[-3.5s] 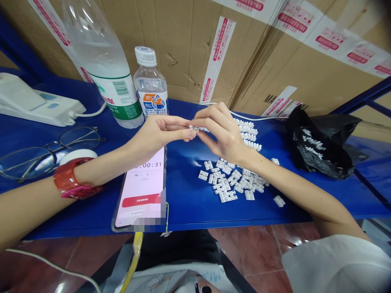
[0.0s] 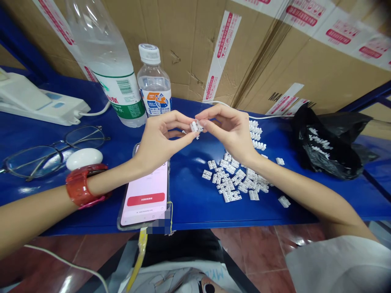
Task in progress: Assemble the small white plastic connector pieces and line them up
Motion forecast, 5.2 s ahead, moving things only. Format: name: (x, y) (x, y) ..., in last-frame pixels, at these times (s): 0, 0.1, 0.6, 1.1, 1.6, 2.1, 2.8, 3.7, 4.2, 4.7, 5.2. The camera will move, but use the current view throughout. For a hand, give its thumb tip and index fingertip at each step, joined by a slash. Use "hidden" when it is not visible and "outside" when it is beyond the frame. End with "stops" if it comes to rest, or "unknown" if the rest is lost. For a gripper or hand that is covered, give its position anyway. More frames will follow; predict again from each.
white plastic connector: (195, 127) (196, 127) (196, 125) (203, 122) (236, 120) (230, 129) (231, 130) hidden hidden hidden hidden
white plastic connector: hidden hidden hidden (232, 150) (232, 150) (232, 150) hidden (195, 104) (190, 106) (193, 114) (199, 127)
left hand: (204, 136)/(197, 129) (205, 137)/(198, 129) (204, 135)/(203, 124) (202, 133)/(208, 122) (202, 128)/(208, 115) (197, 126)/(205, 108) (197, 125)/(203, 119) (195, 112)/(197, 107) (191, 103)/(197, 109) (196, 115)/(198, 118) (202, 133)/(201, 129)
right hand: (199, 122)/(196, 121) (199, 123)/(197, 119) (193, 123)/(203, 137) (198, 123)/(198, 127) (231, 122)/(231, 121) (228, 127)/(225, 128) (228, 153)/(223, 151) (182, 106)/(188, 103) (211, 122)/(209, 124) (212, 133)/(209, 132) (204, 121)/(202, 125)

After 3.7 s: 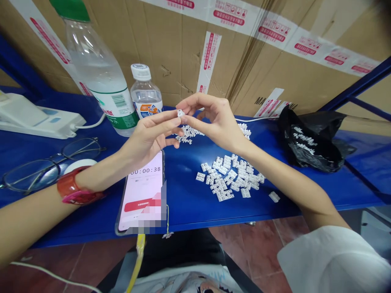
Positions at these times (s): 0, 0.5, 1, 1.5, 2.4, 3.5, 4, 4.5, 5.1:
white plastic connector: (181, 114) (178, 115) (181, 122) (187, 133) (182, 124) (176, 119) (180, 123) (181, 124) (177, 119)
left hand: (184, 120)/(186, 116) (180, 112)/(186, 117) (185, 123)/(187, 125) (192, 138)/(191, 135) (185, 127)/(188, 126) (181, 123)/(184, 120) (182, 125)/(185, 121) (186, 126)/(186, 124) (186, 127)/(182, 121)
right hand: (171, 116)/(178, 113) (202, 127)/(200, 130) (204, 137)/(202, 137) (195, 127)/(193, 130) (191, 118)/(183, 126) (187, 126)/(178, 119) (188, 123)/(178, 122) (186, 125)/(177, 124) (190, 125)/(181, 113)

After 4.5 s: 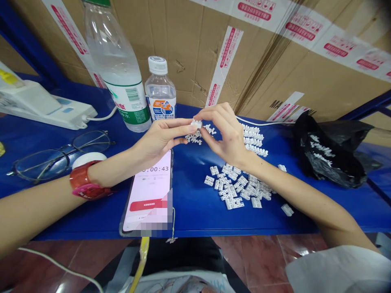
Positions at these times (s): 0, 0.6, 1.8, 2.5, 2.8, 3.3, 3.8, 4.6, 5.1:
left hand: (200, 126)/(200, 124) (201, 127)/(196, 121) (201, 135)/(196, 127) (203, 137)/(197, 130) (202, 137)/(200, 132) stops
right hand: (200, 125)/(191, 123) (204, 126)/(195, 111) (215, 143)/(210, 146) (208, 121)/(206, 124) (207, 120)/(196, 123) (204, 125)/(196, 132) (202, 125)/(196, 130) (199, 128)/(191, 127) (199, 140)/(193, 131)

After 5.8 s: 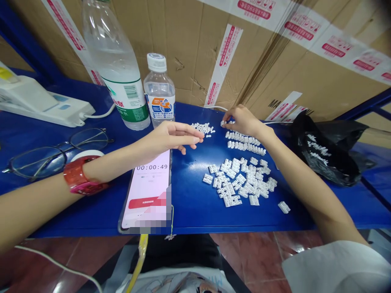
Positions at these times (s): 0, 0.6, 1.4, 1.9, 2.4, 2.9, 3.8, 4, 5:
white plastic connector: (213, 168) (213, 168) (200, 135) (196, 130) (195, 130) (193, 130) (189, 129) stops
left hand: (203, 142)/(205, 140) (201, 136)/(203, 134) (204, 132)/(200, 137) (202, 131)/(204, 136) (201, 137)/(201, 136) (199, 137)/(201, 132) (197, 135)/(198, 128) (196, 135)/(197, 127) (197, 132)/(200, 124)
right hand: (223, 126)/(221, 125) (210, 169)/(209, 164) (203, 140)/(202, 136) (208, 133)/(206, 132) (214, 139)/(209, 141) (209, 141)/(207, 144) (196, 124)/(194, 124) (194, 125)/(192, 125) (189, 126)/(194, 135)

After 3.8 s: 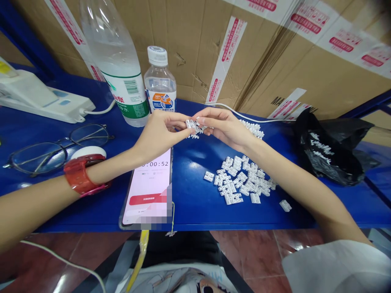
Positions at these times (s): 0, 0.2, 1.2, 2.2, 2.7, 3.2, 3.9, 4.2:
white plastic connector: (191, 125) (191, 125) (191, 124) (193, 120) (193, 125) (192, 127) (198, 123) (200, 125)
left hand: (198, 132)/(199, 124) (198, 132)/(199, 124) (199, 129)/(201, 121) (196, 126)/(199, 115) (199, 132)/(200, 126) (197, 131)/(198, 125) (201, 129)/(203, 125) (202, 130)/(203, 129)
right hand: (197, 121)/(195, 120) (196, 121)/(194, 121) (190, 122)/(195, 131) (197, 134)/(195, 137) (195, 122)/(197, 126) (198, 126)/(193, 129) (196, 126)/(193, 124) (196, 129)/(193, 128)

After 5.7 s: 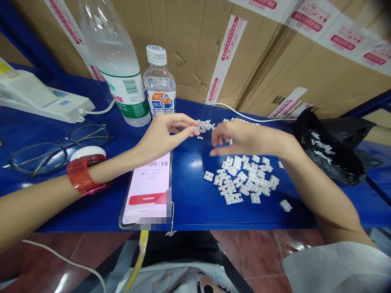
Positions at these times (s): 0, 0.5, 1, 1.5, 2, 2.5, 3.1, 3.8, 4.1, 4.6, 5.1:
white plastic connector: (208, 176) (201, 128) (198, 119) (194, 120) (195, 125) (196, 126) (196, 127) (196, 124) (191, 114) (194, 118) (188, 111)
left hand: (198, 129)/(201, 127) (203, 125)/(201, 139) (202, 121)/(204, 114) (201, 127)/(199, 118) (202, 132)/(199, 125) (201, 134)/(201, 126) (202, 132)/(202, 127) (203, 130)/(202, 124) (202, 122)/(195, 114) (200, 126)/(199, 119) (197, 118)/(193, 110)
right hand: (212, 155)/(217, 150) (202, 136)/(201, 133) (201, 126)/(200, 119) (204, 134)/(202, 134) (199, 125)/(199, 126) (199, 124)/(200, 125) (194, 130)/(200, 124) (196, 122)/(203, 129) (192, 132)/(189, 135) (190, 144)/(183, 145) (192, 145)/(185, 145)

